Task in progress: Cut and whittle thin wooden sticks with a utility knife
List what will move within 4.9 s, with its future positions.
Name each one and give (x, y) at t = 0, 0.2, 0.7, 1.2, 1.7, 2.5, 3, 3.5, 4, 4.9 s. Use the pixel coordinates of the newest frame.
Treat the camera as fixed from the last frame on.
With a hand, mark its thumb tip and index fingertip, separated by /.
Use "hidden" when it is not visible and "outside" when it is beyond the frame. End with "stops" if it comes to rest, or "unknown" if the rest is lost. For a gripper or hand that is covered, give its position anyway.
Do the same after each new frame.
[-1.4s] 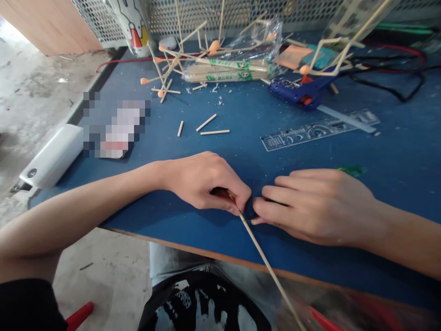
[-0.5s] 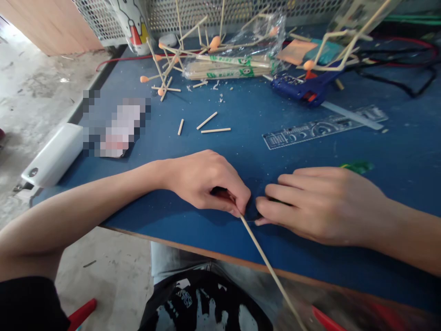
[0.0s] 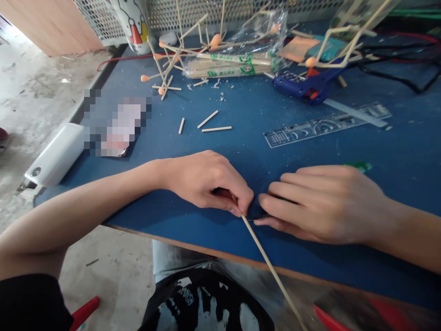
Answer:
long thin wooden stick: (270, 266) (271, 266) (269, 269) (269, 268) (273, 269) (269, 266) (269, 266) (267, 267) (276, 265) (279, 266)
green utility knife: (316, 189) (313, 194) (316, 191) (321, 195) (318, 198) (319, 193) (319, 193) (329, 200) (315, 185) (318, 188)
left hand: (242, 212)/(235, 223) (241, 214)/(234, 222) (246, 214)/(236, 217) (246, 214)/(234, 216) (249, 215)/(237, 218) (245, 213)/(236, 218) (248, 214)/(236, 214) (248, 213)/(239, 213) (250, 210)/(241, 216) (249, 213)/(237, 213)
right hand: (260, 217)/(269, 207) (265, 218)/(267, 210) (263, 217)/(270, 212) (265, 217)/(270, 214) (260, 217)/(267, 216) (259, 215)/(271, 213) (266, 210)/(270, 215) (274, 209)/(271, 220) (263, 210)/(272, 206) (261, 211)/(274, 210)

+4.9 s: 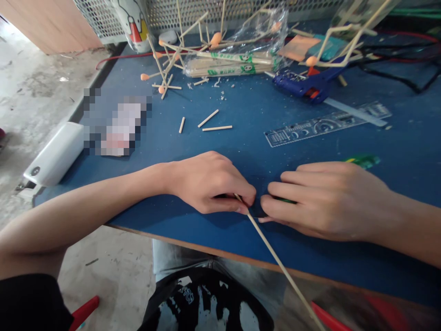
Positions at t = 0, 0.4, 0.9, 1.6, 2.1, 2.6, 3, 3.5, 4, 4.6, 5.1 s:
left hand: (250, 212)/(238, 212) (250, 212)/(236, 210) (253, 213)/(238, 213) (251, 213)/(241, 215) (247, 210)/(234, 212) (245, 211)/(232, 212) (245, 211)/(234, 214) (246, 211)/(235, 215) (248, 212)/(233, 215) stops

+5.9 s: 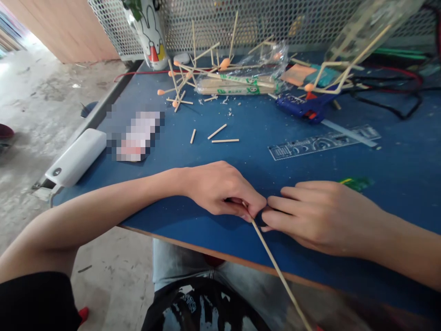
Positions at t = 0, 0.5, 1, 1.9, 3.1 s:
long thin wooden stick: (276, 268) (278, 280) (261, 278) (268, 273) (268, 273)
green utility knife: (317, 200) (302, 192) (286, 188) (301, 196) (305, 196)
left hand: (253, 221)/(240, 223) (249, 223)/(240, 220) (237, 222)/(226, 214) (244, 219)/(233, 220) (244, 218)/(236, 220)
right hand: (276, 218)/(271, 224) (257, 219)/(266, 215) (245, 216)/(255, 205) (256, 219)/(267, 215) (258, 215)/(269, 216)

